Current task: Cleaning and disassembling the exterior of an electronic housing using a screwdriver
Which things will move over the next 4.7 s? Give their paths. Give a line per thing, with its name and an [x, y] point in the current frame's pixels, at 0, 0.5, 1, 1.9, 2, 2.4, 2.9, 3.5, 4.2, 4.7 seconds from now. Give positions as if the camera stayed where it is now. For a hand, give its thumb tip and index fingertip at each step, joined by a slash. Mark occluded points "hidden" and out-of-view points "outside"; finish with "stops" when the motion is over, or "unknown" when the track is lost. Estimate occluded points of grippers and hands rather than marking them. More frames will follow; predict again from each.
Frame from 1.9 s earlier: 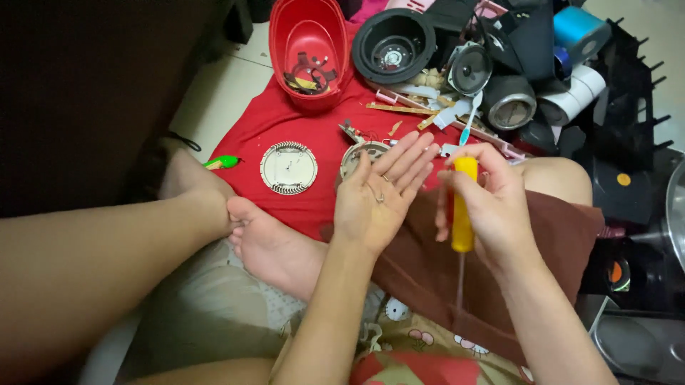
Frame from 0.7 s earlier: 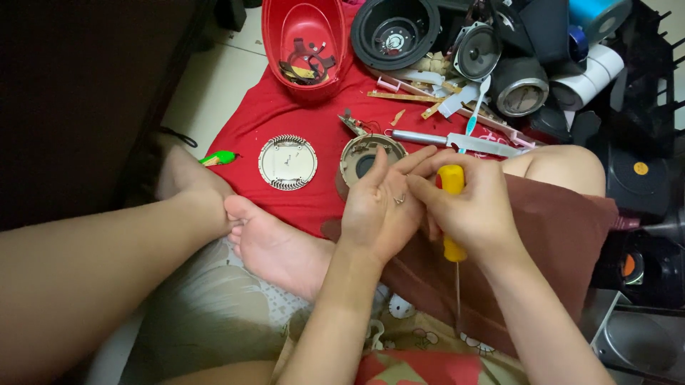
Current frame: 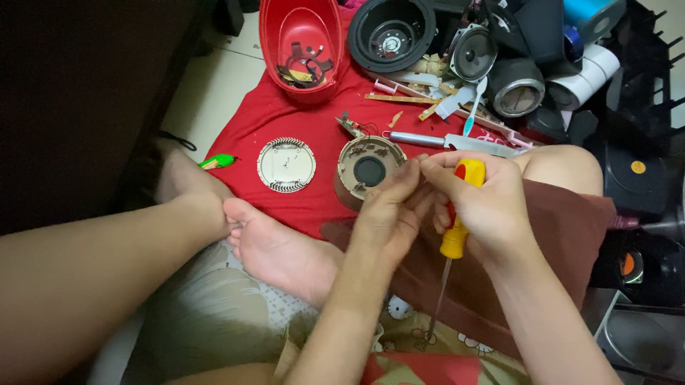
yellow and red screwdriver: [455, 240] [481, 207] [498, 189] [495, 176] [494, 175] [494, 176] [485, 171] [486, 160] [471, 163] [490, 172]
single small screw: [421, 163] hidden hidden [377, 177] [377, 176] [375, 179] [369, 178] [363, 172] [365, 176] [380, 177]
left hand: [415, 164]/[420, 155] [398, 179]/[402, 177] [367, 166]/[372, 181] [362, 166]/[365, 186] [363, 166]/[366, 185] [362, 168]/[368, 188] [357, 170]/[366, 189] [311, 163]/[339, 185] [347, 163]/[341, 198] [339, 169]/[335, 186]
right hand: [425, 163]/[423, 161] [486, 149]/[475, 142] [564, 137]/[504, 165] [532, 145]/[522, 147] [532, 145]/[525, 146] [529, 146]/[528, 148] [517, 156]/[517, 151] [529, 148]/[523, 136] [505, 155]/[505, 142] [524, 165]/[538, 151]

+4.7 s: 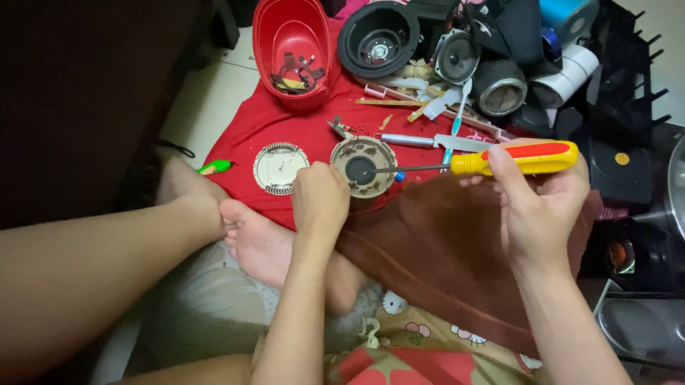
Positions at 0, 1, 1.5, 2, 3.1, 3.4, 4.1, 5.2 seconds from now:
yellow and red screwdriver: [471, 164] [439, 185] [432, 188] [432, 187] [425, 191] [420, 188] [395, 163] [383, 144]
single small screw: [368, 172] [358, 186] [356, 185] [357, 186] [355, 189] [353, 189] hidden hidden
left hand: [332, 169]/[330, 185] [323, 172]/[344, 197] stops
right hand: [501, 156]/[513, 143] [452, 190]/[466, 170] [443, 194]/[458, 171] [443, 193]/[458, 171] [437, 195]/[452, 173] [431, 192]/[443, 170] [391, 163]/[403, 147] [367, 131]/[435, 127]

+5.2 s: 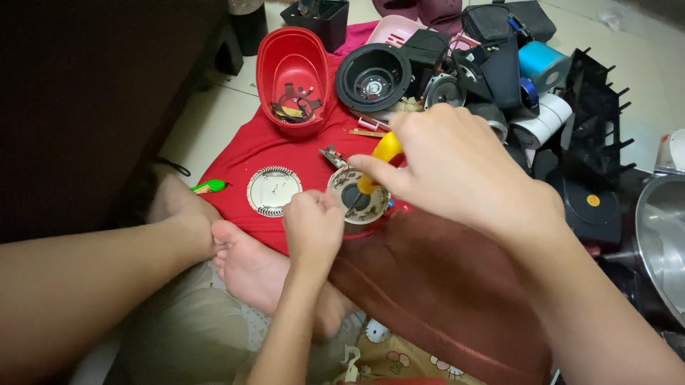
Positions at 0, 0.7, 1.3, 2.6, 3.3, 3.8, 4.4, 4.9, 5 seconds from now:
left hand: [328, 197]/[328, 220] [367, 200]/[368, 193] [360, 205]/[365, 199] [358, 204]/[364, 203] [355, 207]/[359, 210] [357, 209]/[359, 212] [361, 207]/[363, 201] [356, 209]/[362, 206] [357, 208]/[358, 214]
right hand: [359, 161]/[420, 161] [387, 177]/[402, 153] [366, 167]/[424, 162] [389, 186]/[392, 157] [392, 194]/[387, 162] [384, 189]/[401, 168] [371, 172]/[417, 168] [384, 200]/[386, 169] [379, 195]/[390, 175]

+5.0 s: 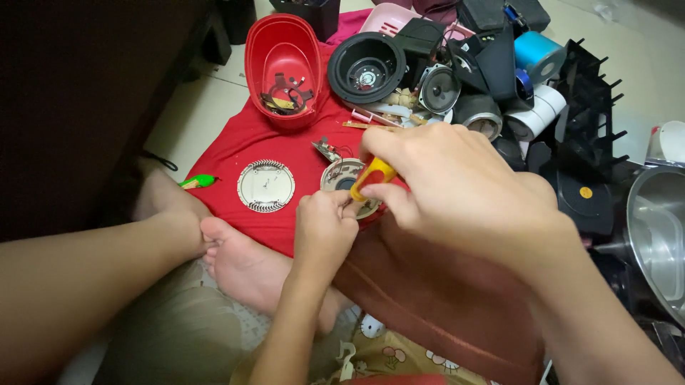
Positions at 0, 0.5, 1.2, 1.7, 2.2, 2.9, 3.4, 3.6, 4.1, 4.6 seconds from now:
yellow and red screwdriver: [365, 183] [364, 176] [353, 175] [361, 170] [363, 173] [357, 183] [351, 179] [356, 172] [371, 175] [371, 180]
left hand: [352, 206]/[353, 211] [345, 208]/[346, 214] [348, 206]/[350, 204] [345, 211]/[348, 208] [350, 206]/[347, 214] [345, 209]/[342, 216] [343, 208]/[346, 207] [345, 209]/[345, 215] [324, 225]/[301, 213] [345, 227]/[325, 223]
right hand: [378, 193]/[388, 172] [361, 181]/[398, 159] [363, 189]/[369, 158] [344, 182]/[390, 163] [348, 180]/[396, 163] [370, 185]/[388, 170] [367, 191]/[376, 172] [338, 180]/[374, 156] [372, 182]/[376, 158] [360, 168]/[407, 179]

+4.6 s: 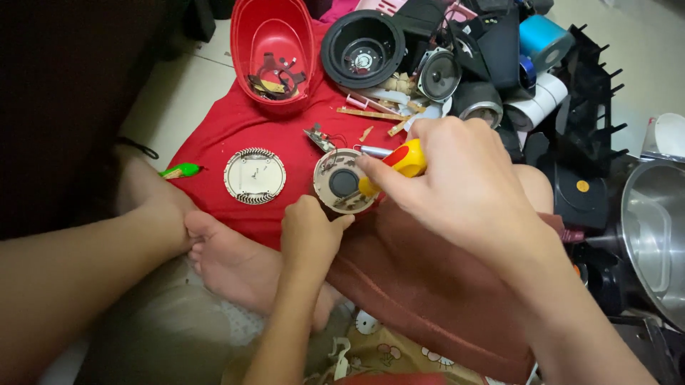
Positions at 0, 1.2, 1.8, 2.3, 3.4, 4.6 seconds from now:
yellow and red screwdriver: [381, 176] [435, 156] [449, 160] [443, 167] [476, 174] [392, 193]
handful of small screws: hidden hidden hidden hidden [332, 200] [355, 205]
left hand: [346, 221]/[325, 216] [348, 221]/[323, 218] [347, 211]/[333, 188] [353, 214]/[335, 206] [300, 146]/[360, 124] [327, 151]/[390, 139]
right hand: [370, 163]/[420, 176] [475, 124]/[478, 146] [485, 165]/[481, 176] [485, 162]/[461, 169] [523, 159]/[491, 172] [372, 195]/[379, 186]

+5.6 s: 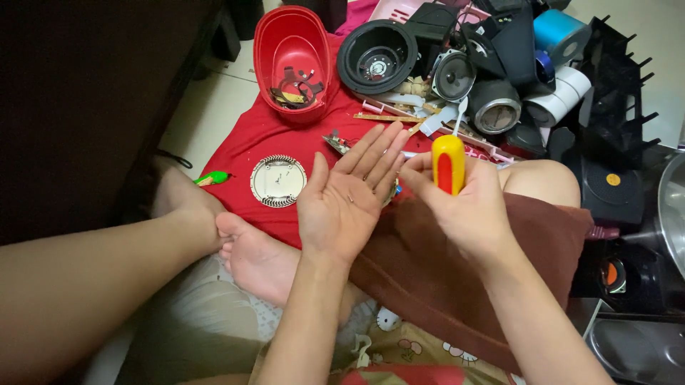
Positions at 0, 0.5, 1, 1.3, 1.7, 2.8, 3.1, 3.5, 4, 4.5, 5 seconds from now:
yellow and red screwdriver: [449, 176] [450, 212] [441, 208] [429, 214] [431, 224] hidden hidden hidden hidden [377, 224] [377, 224]
handful of small screws: [351, 199] [352, 198] hidden hidden hidden hidden hidden hidden hidden [410, 191] [404, 193]
left hand: [315, 146]/[378, 124] [333, 139]/[382, 125] [402, 162]/[403, 149] [405, 166]/[403, 152] [369, 150]/[365, 150] [418, 165]/[416, 159] [427, 170]/[422, 161] [424, 164]/[421, 150] [386, 148]/[386, 145] [316, 159]/[331, 156] [332, 171]/[346, 165]
right hand: [403, 173]/[405, 165] [428, 167]/[421, 163] [426, 160]/[423, 167] [410, 166]/[411, 174] [410, 177]/[418, 183] [386, 181]/[383, 185] [389, 174]/[379, 178] [391, 168]/[369, 172] [399, 156]/[363, 155] [421, 149]/[375, 131] [455, 130]/[369, 129]

